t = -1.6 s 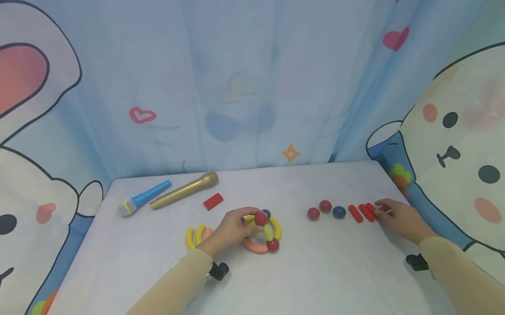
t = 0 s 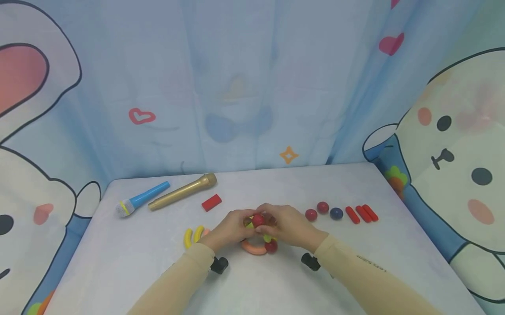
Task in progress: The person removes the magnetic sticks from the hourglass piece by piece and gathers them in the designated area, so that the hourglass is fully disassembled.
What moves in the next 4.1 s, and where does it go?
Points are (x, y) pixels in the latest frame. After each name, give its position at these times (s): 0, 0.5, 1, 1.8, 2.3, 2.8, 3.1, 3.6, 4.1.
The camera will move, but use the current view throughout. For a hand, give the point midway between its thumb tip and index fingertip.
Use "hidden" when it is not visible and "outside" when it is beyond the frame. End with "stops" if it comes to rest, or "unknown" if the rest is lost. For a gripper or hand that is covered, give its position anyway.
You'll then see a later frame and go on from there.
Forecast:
red magnetic ball: (258, 220) (258, 220) (258, 220) (266, 210) (298, 195) (297, 204) stops
right hand: (270, 221) (269, 221) (270, 220) (280, 209) (308, 196) (309, 202) (310, 202) (284, 227) (278, 229)

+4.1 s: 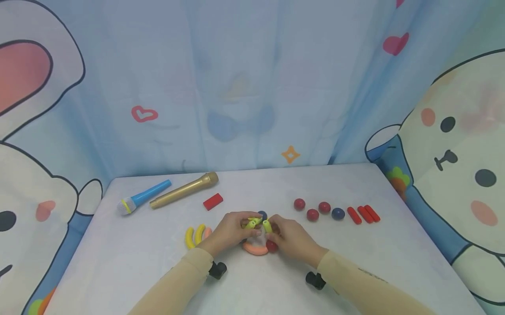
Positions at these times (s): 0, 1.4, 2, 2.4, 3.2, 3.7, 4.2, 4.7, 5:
lime green magnetic stick: (267, 227) hidden (332, 238) stops
lime green magnetic stick: (256, 220) (256, 220) (255, 222) (260, 210) (352, 234) (347, 234) stops
blue magnetic ball: hidden hidden hidden hidden (238, 243) (238, 243) (240, 243) (245, 244) (248, 245)
left hand: (276, 222) (275, 223) (271, 221) (268, 223) (267, 227) (266, 228) (267, 228) (264, 231) (264, 232)
right hand: (280, 229) (310, 225) (270, 220) (273, 214) (364, 241) (362, 242) (339, 227) (279, 229) (283, 236)

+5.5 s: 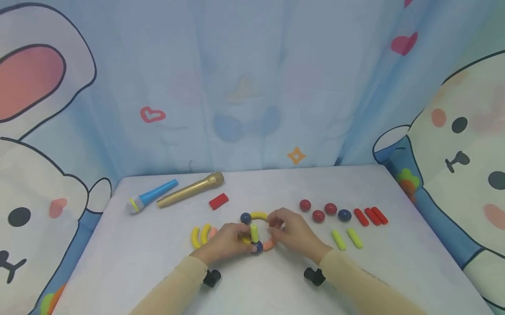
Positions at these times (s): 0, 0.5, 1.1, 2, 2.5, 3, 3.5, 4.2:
lime green magnetic stick: (255, 234) (259, 231) (349, 221) (365, 239) stops
blue magnetic ball: (258, 247) (259, 245) (260, 243) (260, 243) (260, 243) (264, 243) (265, 241) (268, 237)
red magnetic ball: (277, 229) (275, 218) (275, 218) (275, 218) (275, 218) (272, 215) stops
right hand: (280, 225) (273, 233) (357, 225) (381, 239) (368, 229) (280, 239) stops

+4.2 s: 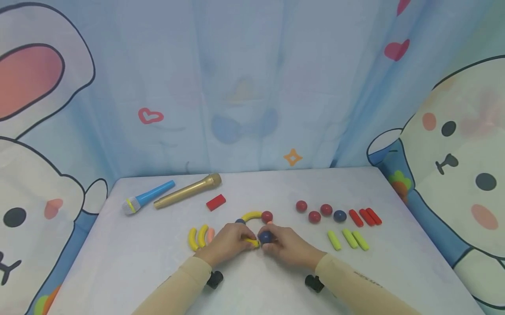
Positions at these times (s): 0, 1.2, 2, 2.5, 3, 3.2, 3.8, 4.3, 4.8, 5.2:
blue magnetic ball: (266, 237) (313, 193) (312, 198) (314, 202) stops
curved yellow magnetic stick: (252, 242) (249, 242) (249, 242) (248, 242) (248, 242) (248, 241) (246, 241) (246, 243) (243, 245) (238, 247)
left hand: (270, 239) (267, 241) (267, 240) (266, 241) (266, 239) (264, 235) (261, 226) (258, 222) (255, 226) (256, 234)
right hand: (274, 238) (322, 193) (322, 198) (322, 190) (285, 219) (277, 226) (275, 222) (277, 217) (273, 221) (272, 220)

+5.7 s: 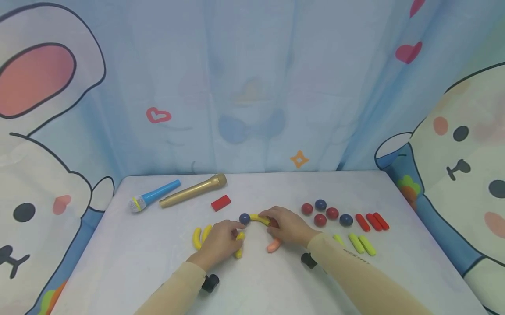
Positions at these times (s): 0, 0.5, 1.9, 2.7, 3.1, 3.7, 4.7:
blue magnetic ball: (245, 219) (244, 219) (247, 238) (260, 249) (269, 245) (289, 202) (296, 203)
red magnetic ball: hidden hidden (273, 225) (252, 220) stops
curved yellow magnetic stick: (240, 246) (221, 241) hidden (216, 234) stops
curved yellow magnetic stick: (260, 219) (260, 219) (258, 226) (250, 238) (248, 239) stops
curved pink magnetic stick: (275, 245) (275, 244) (277, 247) (265, 222) (263, 223) (265, 226) (266, 227)
left hand: (257, 231) (239, 226) (264, 236) (268, 241) (269, 243) (265, 243) (263, 240)
right hand: (277, 221) (277, 222) (285, 222) (278, 232) (278, 243) (301, 204) (308, 202)

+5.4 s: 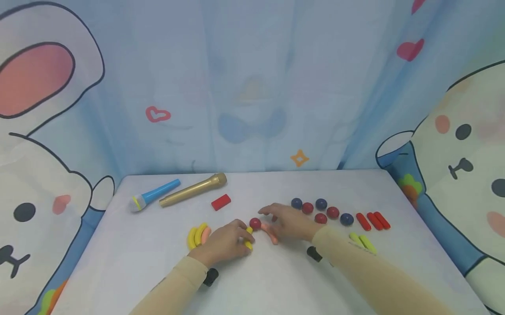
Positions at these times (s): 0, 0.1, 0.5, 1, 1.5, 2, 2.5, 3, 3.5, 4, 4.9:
red magnetic ball: (255, 224) (255, 225) (254, 228) (255, 227) (256, 229) (258, 243) (263, 247) (263, 248) (291, 229) (304, 221) hidden
curved yellow magnetic stick: (249, 239) (248, 240) (246, 244) (231, 242) hidden hidden hidden hidden hidden hidden hidden
curved pink magnetic stick: (270, 233) (267, 230) hidden hidden hidden (266, 226) (262, 228) (255, 233) (247, 234) (233, 237) hidden
left hand: (266, 244) (266, 245) (266, 249) (249, 245) (262, 228) (271, 234) (272, 237) (273, 240) (264, 240) (251, 243) unknown
right hand: (278, 216) (272, 220) (269, 225) (270, 224) (276, 224) (285, 221) (277, 244) (276, 247) (302, 227) (316, 219) unknown

